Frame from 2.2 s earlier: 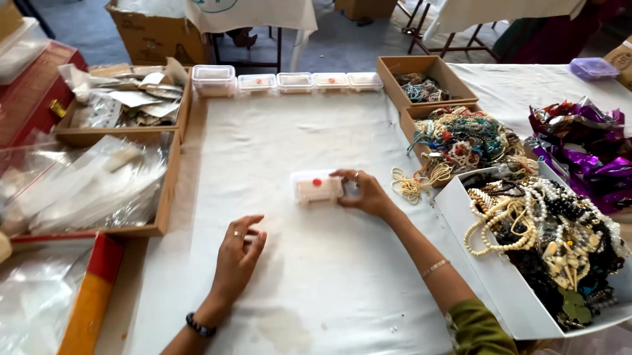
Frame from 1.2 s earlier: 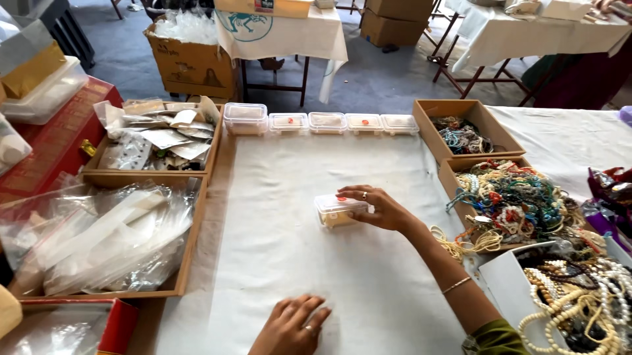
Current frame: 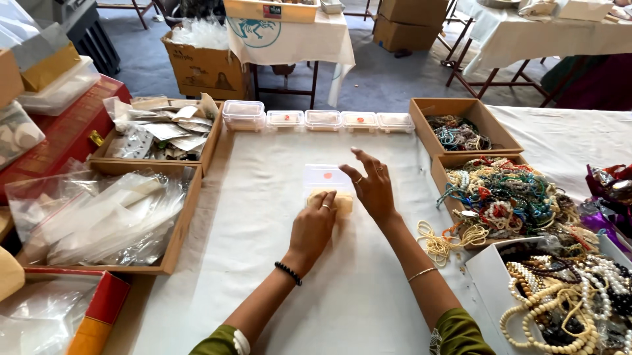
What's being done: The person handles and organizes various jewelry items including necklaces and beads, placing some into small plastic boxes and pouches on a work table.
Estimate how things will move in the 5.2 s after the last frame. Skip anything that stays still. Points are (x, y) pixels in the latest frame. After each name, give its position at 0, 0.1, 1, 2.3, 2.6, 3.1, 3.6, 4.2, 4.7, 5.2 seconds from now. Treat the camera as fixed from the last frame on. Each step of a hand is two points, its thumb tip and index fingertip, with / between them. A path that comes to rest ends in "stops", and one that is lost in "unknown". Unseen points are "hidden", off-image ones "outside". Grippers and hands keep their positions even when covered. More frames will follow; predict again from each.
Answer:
small clear plastic box with red sticker: (329, 194) (332, 191) (331, 197) (315, 211) (314, 211) (298, 132) (280, 98) (279, 120) stops
left hand: (333, 213)/(331, 194) (332, 207)/(329, 187) (325, 197)/(314, 191) (306, 247)/(306, 214) (305, 247)/(303, 210) (266, 220)/(268, 213) (269, 227)/(271, 219) stops
right hand: (351, 174)/(341, 163) (359, 175)/(337, 163) (337, 200)/(346, 197) (331, 239)/(327, 211) (330, 239)/(327, 196) (304, 148)/(300, 125) (286, 110)/(285, 86) (284, 133)/(281, 117) (282, 136)/(280, 116) (295, 148)/(301, 105)

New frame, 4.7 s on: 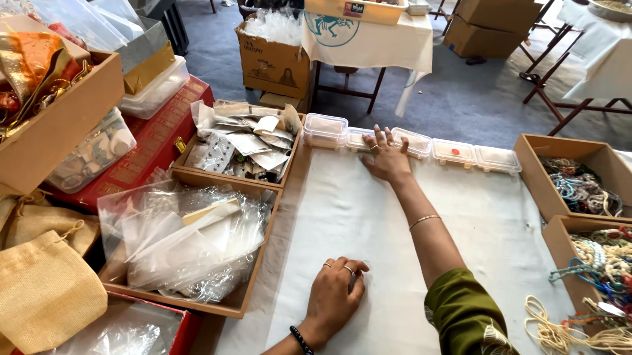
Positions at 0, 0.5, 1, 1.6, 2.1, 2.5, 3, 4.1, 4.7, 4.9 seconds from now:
bunch of cream bead strands: hidden hidden hidden hidden hidden hidden hidden (619, 252) outside outside
left hand: (360, 278)/(363, 271) (362, 278)/(365, 271) (363, 276)/(367, 269) (362, 277)/(366, 270) (357, 278)/(360, 271) (352, 286)/(354, 279) (362, 298)/(363, 294) (373, 329)/(373, 321) (373, 323)/(374, 318) (377, 327)/(383, 317)
right hand: (364, 157)/(365, 134) (379, 174)/(392, 125) (417, 154)/(402, 134) (378, 153)/(372, 139) (376, 161)/(378, 134) (406, 221)/(407, 203) (565, 247)/(584, 249) (608, 242)/(622, 241) outside outside

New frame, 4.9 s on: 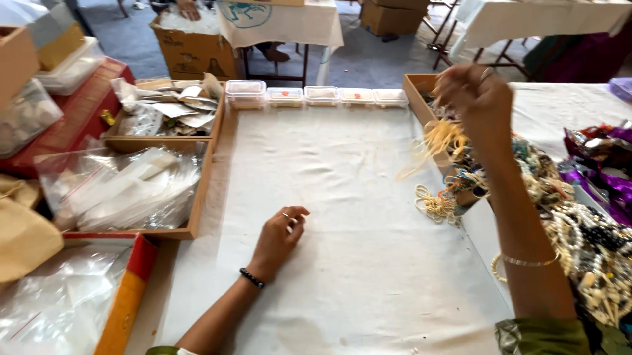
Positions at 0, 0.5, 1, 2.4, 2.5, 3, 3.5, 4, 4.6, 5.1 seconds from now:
bunch of cream bead strands: (441, 140) (301, 242) (293, 246) (382, 252) (425, 210) (466, 243) stops
teal beaded jewelry piece: hidden hidden (384, 206) (356, 217) (356, 217) (366, 223) (362, 223) (362, 225) (339, 246) (345, 251)
small clear zip bag: hidden hidden hidden hidden hidden hidden hidden hidden (285, 252) (331, 269)
left hand: (303, 222)/(307, 215) (298, 227)/(305, 218) (250, 215)/(247, 206) (275, 225)/(270, 210) (278, 233)/(273, 209) (250, 221)/(247, 216) (13, 303)/(28, 294) (39, 289)/(45, 277) (275, 247)/(278, 242) (325, 252)/(325, 251)
right hand: (447, 81)/(442, 80) (329, 191)/(321, 182) (380, 217)/(375, 194) (390, 248)/(397, 243) (424, 220)/(432, 211) (362, 228)/(369, 212) (365, 228)/(369, 216) (364, 229)/(366, 212) (347, 251)/(337, 243) (346, 251)/(342, 245)

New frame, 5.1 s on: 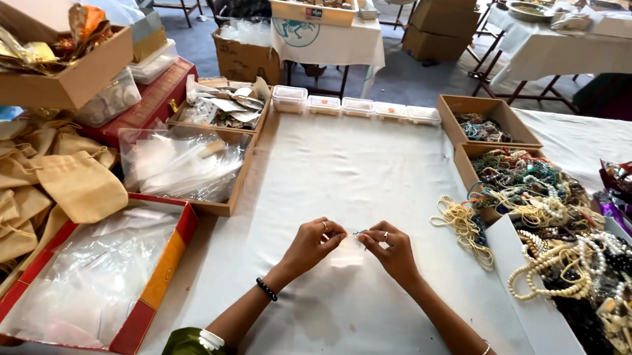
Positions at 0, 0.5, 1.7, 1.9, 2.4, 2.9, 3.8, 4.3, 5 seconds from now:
teal beaded jewelry piece: (361, 236) (372, 222) hidden hidden hidden hidden (369, 237) (360, 241) (354, 245)
small clear zip bag: (347, 251) (359, 248) (344, 236) (346, 231) (353, 233) (358, 242) (348, 232) (353, 240) (349, 243)
left hand: (344, 235)/(344, 234) (350, 259)/(352, 250) (348, 252)/(342, 251) (350, 245)/(344, 244) (358, 266)/(361, 245) (353, 262)/(364, 236) (353, 256)/(349, 217) (361, 266)/(355, 222) (360, 262)/(353, 220)
right hand: (362, 238)/(360, 233) (379, 228)/(374, 219) (372, 259)/(354, 248) (369, 255)/(356, 241) (368, 254)/(361, 240) (365, 258)/(363, 251) (376, 242)/(378, 232) (366, 246)/(373, 243) (364, 250)/(365, 248)

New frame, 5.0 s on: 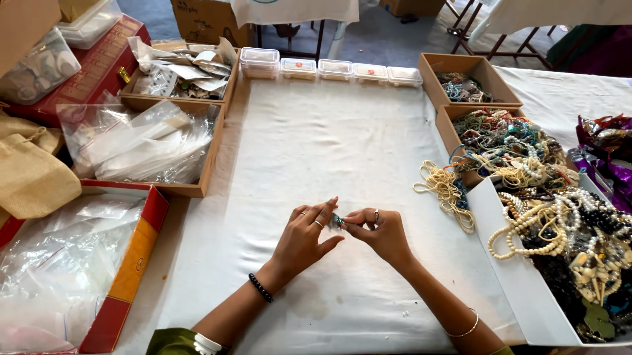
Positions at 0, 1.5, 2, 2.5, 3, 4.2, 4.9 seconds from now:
teal beaded jewelry piece: (336, 221) (347, 221) (322, 222) (330, 224) (330, 213) (342, 231) (328, 217)
left hand: (343, 238)/(335, 195) (344, 231)/(347, 225) (324, 221)/(330, 212) (335, 235)/(330, 213) (326, 217)/(329, 207) (339, 226)/(338, 230) (327, 217)/(335, 215)
right hand: (347, 225)/(347, 223) (362, 208)/(362, 200) (373, 203)/(363, 192) (351, 219)/(348, 208) (344, 228)/(344, 217) (350, 221)/(349, 219) (340, 242)/(339, 230)

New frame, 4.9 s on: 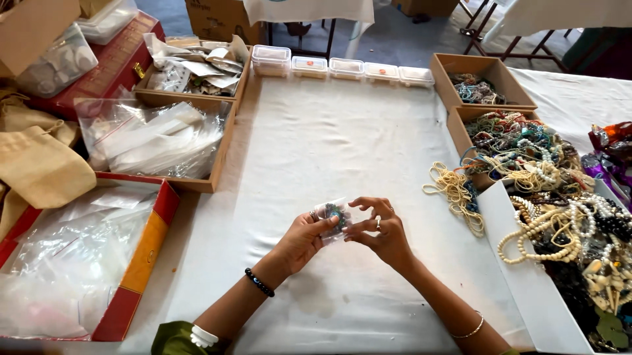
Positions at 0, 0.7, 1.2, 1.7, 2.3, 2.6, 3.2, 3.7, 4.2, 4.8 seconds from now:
teal beaded jewelry piece: (335, 216) (335, 215) (338, 215) (334, 218) (356, 205) (354, 207) (350, 212) (350, 215) (353, 204) (348, 221)
small clear zip bag: (333, 218) (333, 216) (337, 215) (333, 219) (357, 205) (353, 209) (351, 210) (350, 216) (353, 204) (348, 221)
beige drawstring pouch: (47, 170) (47, 170) (47, 170) (47, 170) (47, 170) (47, 170) (47, 170) (57, 164) (188, 109) (315, 190)
left hand: (334, 216)/(341, 214) (338, 218)/(344, 213) (343, 224)/(346, 209) (329, 223)/(332, 206) (264, 221)/(246, 202) outside outside (11, 130)/(8, 126) (226, 136)/(215, 106) (332, 214)/(338, 206)
right hand: (346, 241)/(345, 229) (346, 227)/(348, 224) (353, 221)/(362, 208) (347, 238)/(343, 231) (372, 205)/(373, 204) (368, 206)/(372, 207) (365, 210)/(367, 208) (367, 214)/(367, 212) (367, 207)/(365, 206) (366, 215)/(362, 219)

